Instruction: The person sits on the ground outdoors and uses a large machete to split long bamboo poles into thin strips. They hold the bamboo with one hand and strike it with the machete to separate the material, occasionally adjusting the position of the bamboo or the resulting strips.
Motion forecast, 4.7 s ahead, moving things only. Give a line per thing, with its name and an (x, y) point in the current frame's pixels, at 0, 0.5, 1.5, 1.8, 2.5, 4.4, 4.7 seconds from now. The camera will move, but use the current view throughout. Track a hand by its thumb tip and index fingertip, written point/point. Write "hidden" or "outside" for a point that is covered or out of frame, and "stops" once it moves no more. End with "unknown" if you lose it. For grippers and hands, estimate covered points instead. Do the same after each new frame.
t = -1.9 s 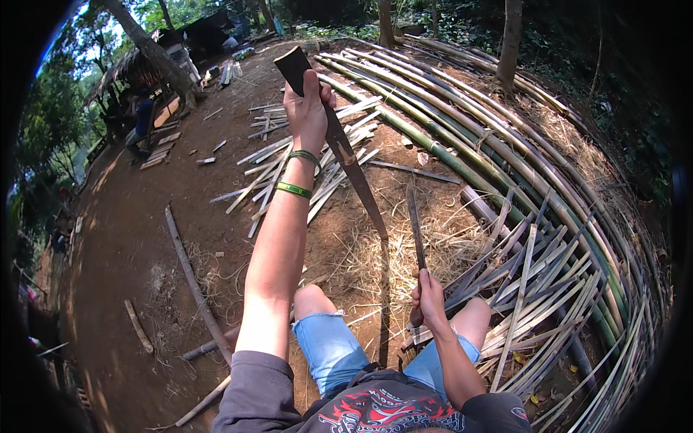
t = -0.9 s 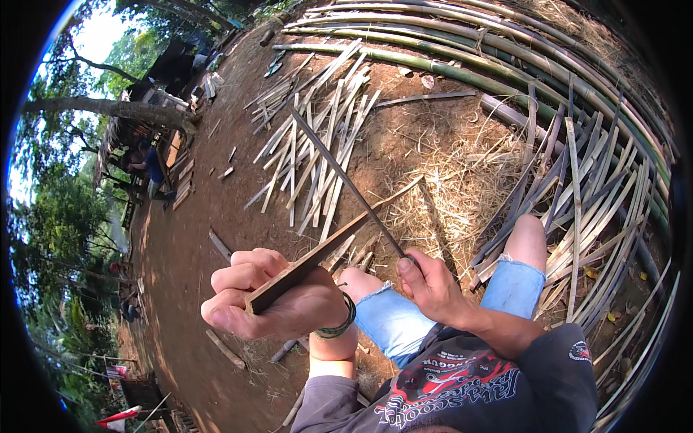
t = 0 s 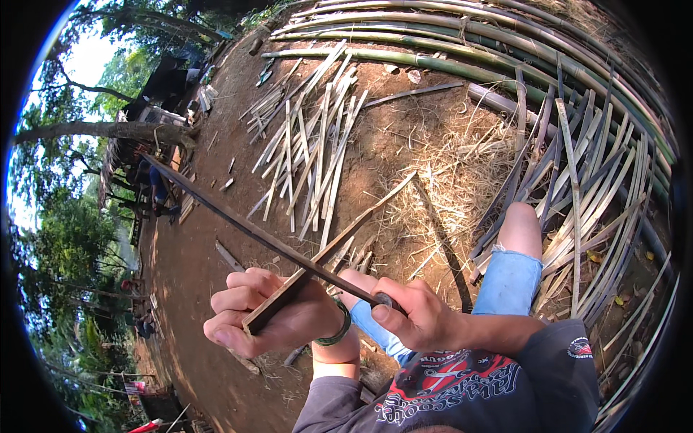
split bamboo slat with dark skin: (336, 242) (324, 245) (335, 242) (325, 242) (326, 255) (316, 255) (323, 253)
machete: (271, 240) (301, 233) (334, 240) (328, 239) (336, 236) (395, 221) (405, 221)
left hand: (207, 329)/(242, 315) (205, 321)/(237, 313) (211, 326)/(233, 315) (200, 312)/(230, 311) (220, 339)/(254, 335) (172, 322)/(201, 329) (176, 330)/(205, 335)
right hand: (375, 304)/(377, 297) (382, 295)/(380, 297) (397, 287)/(405, 293) (391, 285)/(403, 291) (393, 284)/(404, 287) (420, 253)/(430, 265) (422, 242)/(430, 253)

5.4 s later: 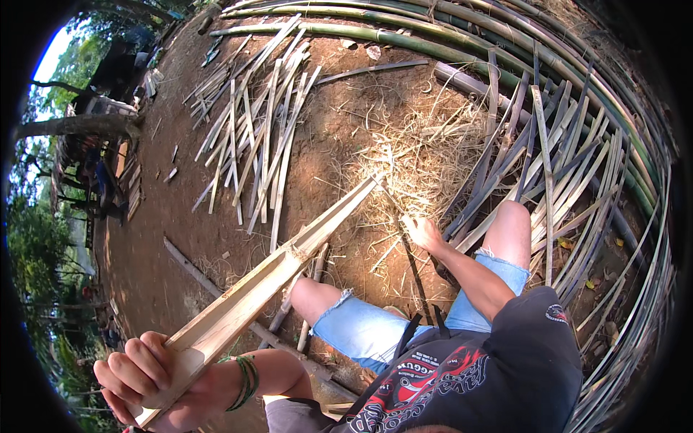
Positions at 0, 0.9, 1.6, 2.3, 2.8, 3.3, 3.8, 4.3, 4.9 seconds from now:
split bamboo slat with dark skin: (276, 271) (265, 267) (265, 257) (259, 258) (257, 252) (256, 249) (257, 242) (231, 211) (240, 135)
machete: (394, 202) (360, 209) (387, 202) (389, 201) (391, 197) (386, 192) (389, 195) (396, 190) (329, 161)
left hand: (121, 405)/(144, 405) (119, 392)/(135, 390) (107, 372)/(121, 378) (106, 367)/(119, 375) (97, 352)/(112, 361) (79, 337)/(100, 346) (74, 326)/(97, 346) (36, 269)/(66, 263) (70, 95)/(64, 73)
right hand: (399, 224)/(408, 229) (393, 231)/(397, 235) (400, 218)/(407, 226) (401, 216)/(410, 228) (400, 208)/(411, 223) (404, 201)/(413, 218) (402, 210)/(408, 224) (407, 207)/(412, 227) (362, 207)/(368, 228)

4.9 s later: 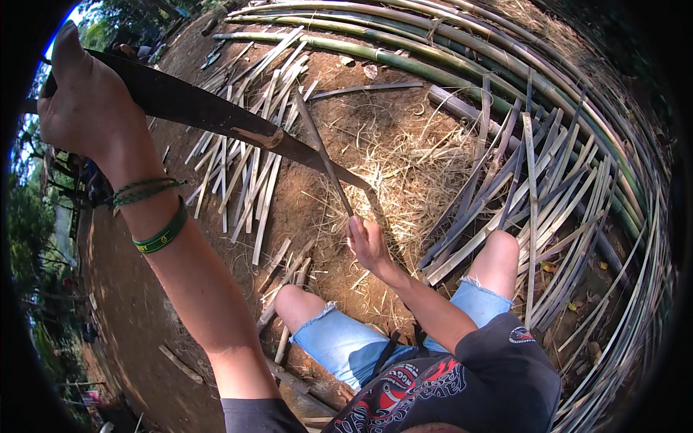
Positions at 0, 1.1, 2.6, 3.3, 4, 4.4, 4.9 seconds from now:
split bamboo slat with dark skin: (249, 127) (251, 130) (259, 113) (265, 103) (249, 114) (332, 141) (406, 50)
machete: (329, 168) (342, 171) (364, 180) (380, 202) (380, 179) (365, 78) (452, 42)
right hand: (357, 218)/(360, 240) (364, 218)/(371, 245) (379, 213)/(381, 231) (395, 221)/(397, 239) (378, 210)/(386, 225) (354, 142)/(361, 137) (416, 41)/(420, 51)

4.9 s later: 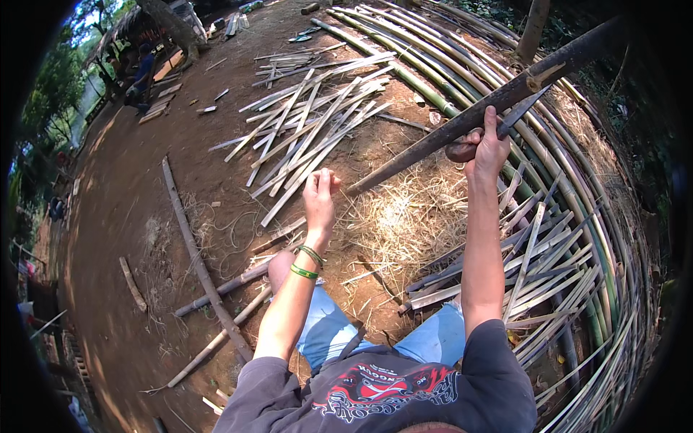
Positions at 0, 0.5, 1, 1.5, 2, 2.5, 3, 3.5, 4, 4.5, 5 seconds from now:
split bamboo slat with dark skin: (482, 111) (395, 137) (299, 159) (352, 135) (408, 153) (410, 171) (413, 173) (403, 169) (402, 168) (400, 168) (396, 164)
machete: (511, 119) (492, 130) (408, 233) (417, 194) (402, 173) (345, 181) (347, 179) (352, 175) (362, 173) (370, 169) (368, 171)
left hand: (324, 170)/(335, 174) (227, 195)/(242, 181) (167, 134)/(189, 123) (192, 85)/(210, 77) (357, 167)/(355, 177) (361, 209)/(354, 218) (371, 213)/(363, 226) (356, 204)/(353, 220) (351, 199)/(350, 215) (346, 205)/(344, 219) (339, 198)/(340, 213)
right hand: (491, 109)/(489, 116) (485, 114)/(478, 120) (411, 242)/(406, 258) (420, 260)/(408, 278) (417, 250)/(405, 271) (394, 249)/(395, 265) (394, 251)/(393, 267) (385, 253)/(383, 267) (382, 250)/(378, 265) (381, 249)/(378, 263) (372, 251)/(368, 263)

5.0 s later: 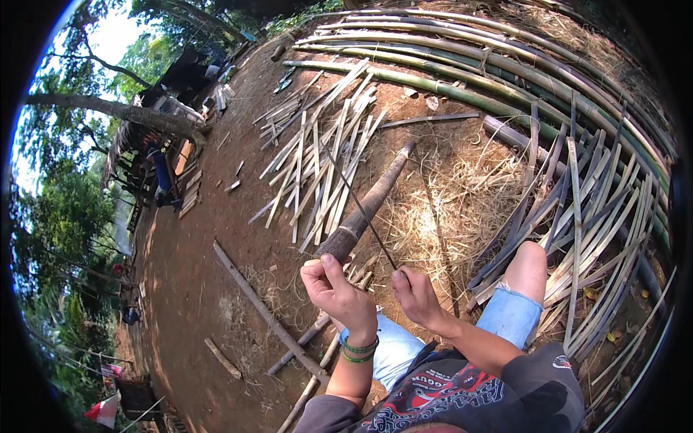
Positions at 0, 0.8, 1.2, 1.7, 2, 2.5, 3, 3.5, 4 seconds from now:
split bamboo slat with dark skin: (370, 204) (365, 208) (367, 212) (339, 248) (344, 236) (338, 274) (315, 261) (326, 268) (331, 260)
machete: (362, 210) (364, 219) (339, 238) (335, 259) (365, 226) (371, 242) (381, 228) (404, 230) (420, 230)
left hand: (328, 260)/(337, 271) (318, 263)/(321, 264) (319, 270)/(315, 258) (296, 292)/(304, 290) (259, 291)/(280, 294) (243, 339)/(274, 341) (209, 312)/(242, 316) (162, 320)/(211, 320) (161, 309)/(203, 311)
right hand: (391, 285)/(395, 293) (399, 278)/(402, 294) (399, 297)/(409, 305) (401, 308)/(412, 318) (401, 272)/(413, 286) (403, 293)/(410, 305) (407, 266)/(416, 286) (420, 273)/(426, 290) (431, 258)/(438, 276)

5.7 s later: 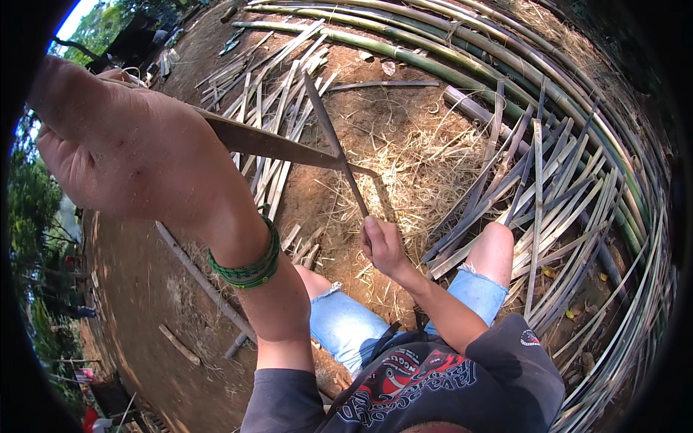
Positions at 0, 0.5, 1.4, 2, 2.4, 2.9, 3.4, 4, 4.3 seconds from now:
split bamboo slat with dark skin: (271, 145) (268, 128) (255, 128) (256, 119) (242, 126) (237, 124) (234, 121) (241, 110) (242, 115)
machete: (341, 155) (369, 178) (367, 184) (374, 143) (375, 142) (358, 138) (369, 145) (372, 162) (361, 164)
right hand: (374, 216)/(374, 245) (384, 209)/(381, 231) (381, 207)/(382, 229) (390, 177)/(387, 200) (391, 172)/(387, 195) (378, 169)/(377, 190) (387, 172)/(383, 195) (388, 186)/(389, 206) (377, 188)/(378, 208)

